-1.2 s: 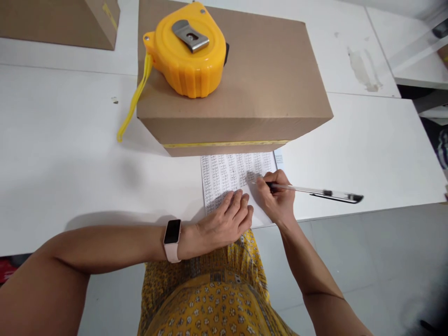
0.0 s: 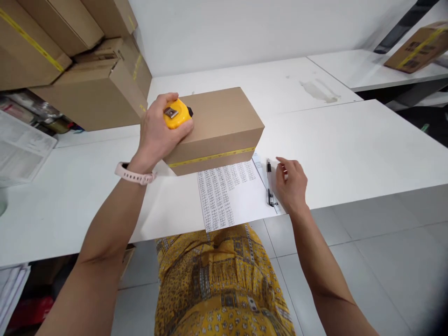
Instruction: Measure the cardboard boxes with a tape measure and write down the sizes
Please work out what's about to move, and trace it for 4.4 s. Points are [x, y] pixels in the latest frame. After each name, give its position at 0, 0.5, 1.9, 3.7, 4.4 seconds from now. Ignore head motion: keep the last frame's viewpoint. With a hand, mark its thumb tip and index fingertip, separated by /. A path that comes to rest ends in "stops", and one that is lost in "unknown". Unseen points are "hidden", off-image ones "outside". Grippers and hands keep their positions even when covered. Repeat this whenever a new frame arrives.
yellow tape measure: [177, 115] [218, 247] [107, 133] [231, 182] [217, 211]
left hand: [195, 124]/[179, 101] [226, 264]/[237, 233] [108, 114]/[128, 122] [226, 169]/[235, 166] [234, 222]/[228, 187]
right hand: [282, 167]/[275, 160] [241, 234]/[226, 230] [245, 99]/[249, 112] [196, 84]/[210, 89] [212, 42]/[216, 76]

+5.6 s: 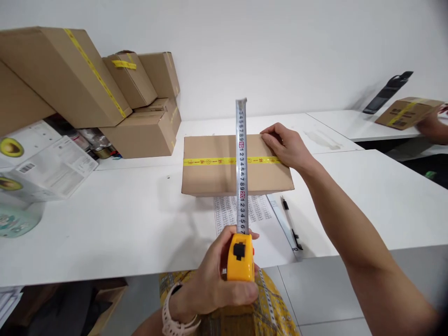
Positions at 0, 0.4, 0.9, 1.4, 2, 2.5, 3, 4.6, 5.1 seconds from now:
yellow tape measure: [240, 259] [257, 280] [261, 284] [263, 286] [229, 282] [233, 276] [163, 179] [214, 190] [221, 181]
cardboard box with yellow tape stripe: [236, 165] [237, 165] [238, 166] [237, 166] [234, 163] [234, 163] [234, 163] [247, 194] [243, 183]
left hand: [260, 300]/[255, 240] [281, 329]/[264, 264] [287, 334]/[268, 267] outside/[269, 270] [238, 311]/[231, 253] [244, 307]/[223, 234] [159, 174]/[164, 169] [216, 207]/[222, 175] [223, 222]/[231, 178]
right hand: [265, 136]/[261, 138] [264, 136]/[252, 131] [261, 138]/[245, 135] [262, 138]/[246, 134] [269, 113]/[255, 123] [251, 245]/[241, 234] [290, 165]/[274, 162] unknown

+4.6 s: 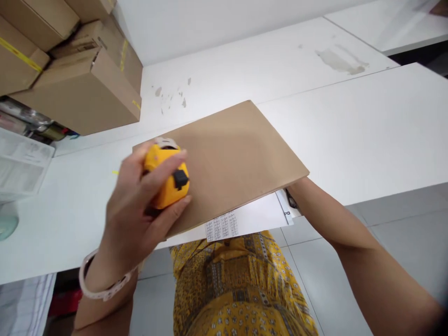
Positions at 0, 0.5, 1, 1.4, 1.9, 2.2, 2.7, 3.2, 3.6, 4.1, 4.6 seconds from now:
yellow tape measure: [167, 174] [181, 155] [184, 104] [186, 98] stops
cardboard box with yellow tape stripe: [221, 168] [219, 150] [215, 114] [211, 110] stops
clear pen with black grip: [290, 199] [290, 199] [290, 199] [290, 199] [290, 199] [308, 167] [257, 184] [266, 192] [269, 189] [277, 164] [290, 174]
left hand: [183, 191]/[173, 148] [200, 203]/[195, 148] [187, 155]/[188, 96] [223, 195]/[238, 170] [257, 240]/[264, 200] [254, 233]/[264, 200] [256, 231]/[271, 214] [251, 221]/[260, 220] [257, 232]/[267, 218] [259, 232]/[260, 198] [259, 229]/[260, 198]

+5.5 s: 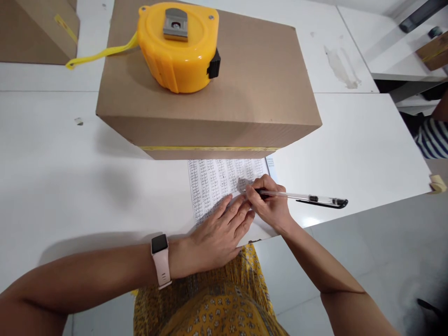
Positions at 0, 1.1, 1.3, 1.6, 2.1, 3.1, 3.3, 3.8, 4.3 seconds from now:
clear pen with black grip: [300, 197] [302, 197] [302, 195] [303, 195] [303, 193] [303, 192] [307, 191] [306, 193] [322, 196]
right hand: [247, 186]/[256, 195] [248, 184]/[258, 193] [248, 184]/[257, 194] [248, 184]/[258, 193] [249, 183]/[258, 192] [250, 184]/[260, 192] [252, 183]/[261, 192] [253, 183]/[262, 191] [263, 176]/[271, 187]

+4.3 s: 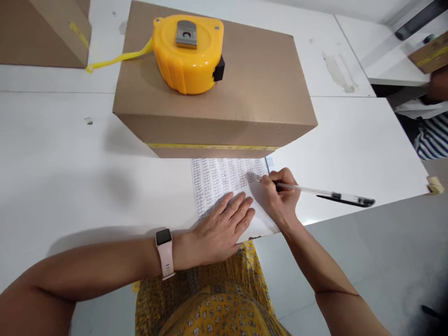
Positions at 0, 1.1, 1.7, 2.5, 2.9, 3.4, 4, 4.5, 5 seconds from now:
yellow tape measure: [188, 53] [191, 43] [239, 264] outside outside [61, 37] [67, 36] [54, 39] [219, 274]
clear pen with black grip: [319, 193] [279, 185] stops
left hand: [246, 244]/[252, 210] [226, 62]/[202, 24] [265, 287]/[281, 265] unknown
right hand: [263, 174]/[270, 185] [294, 170]/[284, 158] [276, 272]/[245, 246] [389, 36]/[355, 88] [302, 63]/[300, 93] unknown

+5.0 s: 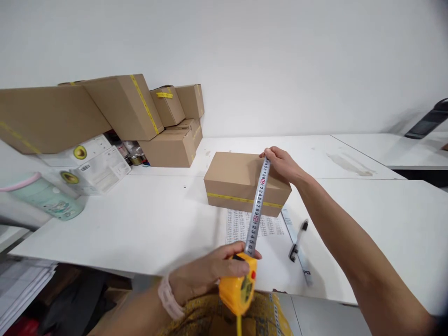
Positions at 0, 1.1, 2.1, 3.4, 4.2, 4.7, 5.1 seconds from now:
yellow tape measure: [238, 284] [258, 289] [197, 193] [253, 275] [250, 273] [254, 245] [253, 221]
cardboard box with yellow tape stripe: [246, 183] [246, 183] [248, 180] [247, 164] [248, 165] stops
left hand: [249, 262]/[257, 256] [257, 243]/[269, 253] [198, 180]/[203, 180] [262, 261]/[264, 265] [251, 251]/[258, 258] [252, 221]/[254, 212] [253, 203]/[256, 199]
right hand: [266, 146]/[266, 157] [249, 151]/[260, 158] [280, 164]/[284, 163] [266, 142]/[256, 137] [267, 145]/[257, 141] stops

